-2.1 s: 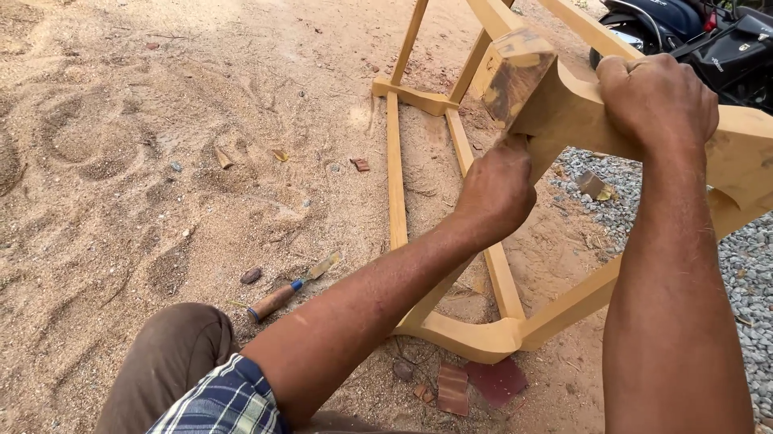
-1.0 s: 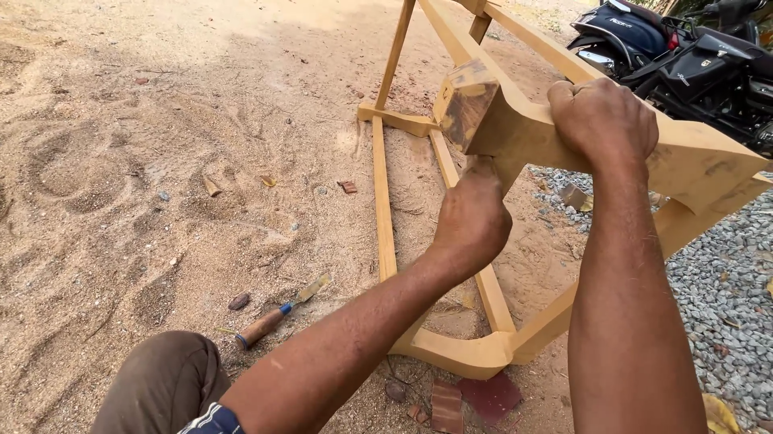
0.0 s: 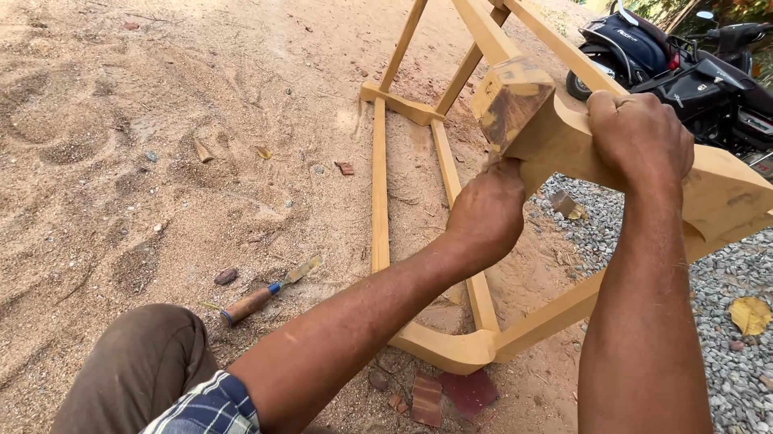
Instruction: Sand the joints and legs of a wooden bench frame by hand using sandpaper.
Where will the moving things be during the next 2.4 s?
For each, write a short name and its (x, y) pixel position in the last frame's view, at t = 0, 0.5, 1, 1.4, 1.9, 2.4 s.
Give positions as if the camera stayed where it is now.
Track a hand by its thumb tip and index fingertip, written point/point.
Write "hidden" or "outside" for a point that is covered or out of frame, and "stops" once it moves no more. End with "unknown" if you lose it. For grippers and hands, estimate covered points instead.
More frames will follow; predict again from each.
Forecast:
small reddish-brown sandpaper piece: (505, 163) (516, 164) (512, 162) (508, 165) (502, 178) (478, 208)
left hand: (502, 203)/(507, 168) (498, 220)/(509, 163) (498, 223)/(499, 163) (489, 230)/(494, 177) (483, 243)/(483, 187) (466, 263)/(466, 212)
right hand: (609, 99)/(621, 116) (611, 101)/(616, 124) (609, 101)/(616, 112) (612, 99)/(613, 128) (594, 106)/(605, 126) (527, 140)/(535, 154)

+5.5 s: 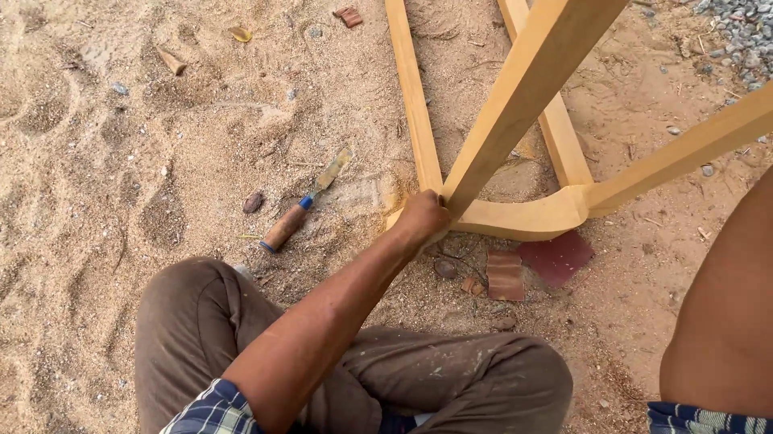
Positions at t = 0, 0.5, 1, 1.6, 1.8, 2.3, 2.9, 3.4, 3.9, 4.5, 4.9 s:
small reddish-brown sandpaper piece: (441, 201) (408, 215) (369, 232) (408, 278) (417, 243) (417, 232) (428, 224) (436, 230) (423, 237) (442, 242) (425, 242)
left hand: (444, 217)/(446, 217) (441, 228)/(437, 220) (355, 235)/(362, 224) (390, 268)/(396, 258) (390, 251)/(401, 240) (402, 236)/(401, 220) (403, 227)/(409, 213) (406, 248)/(408, 214) (408, 260)/(407, 229) stops

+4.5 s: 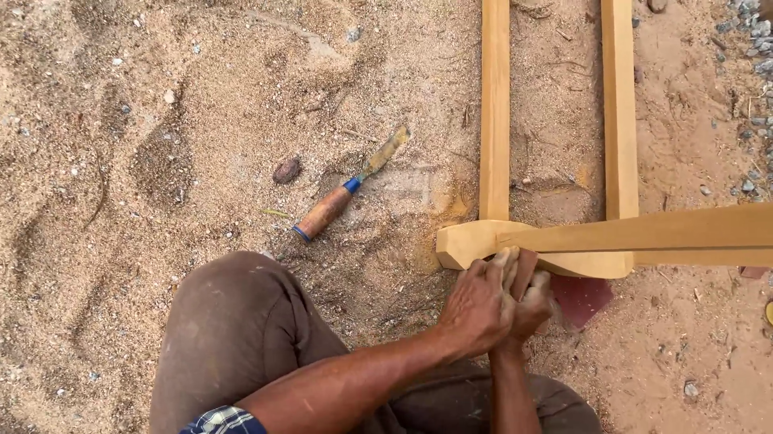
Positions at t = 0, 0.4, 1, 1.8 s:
small reddish-brown sandpaper piece: (523, 272) (506, 269) (526, 274) (522, 258)
left hand: (503, 296)/(497, 248) (497, 294)/(494, 248) (507, 304)/(503, 247) (522, 288)/(504, 239)
right hand: (493, 263)/(502, 276) (495, 265)/(508, 280) (497, 264)/(515, 281) (506, 254)/(521, 269)

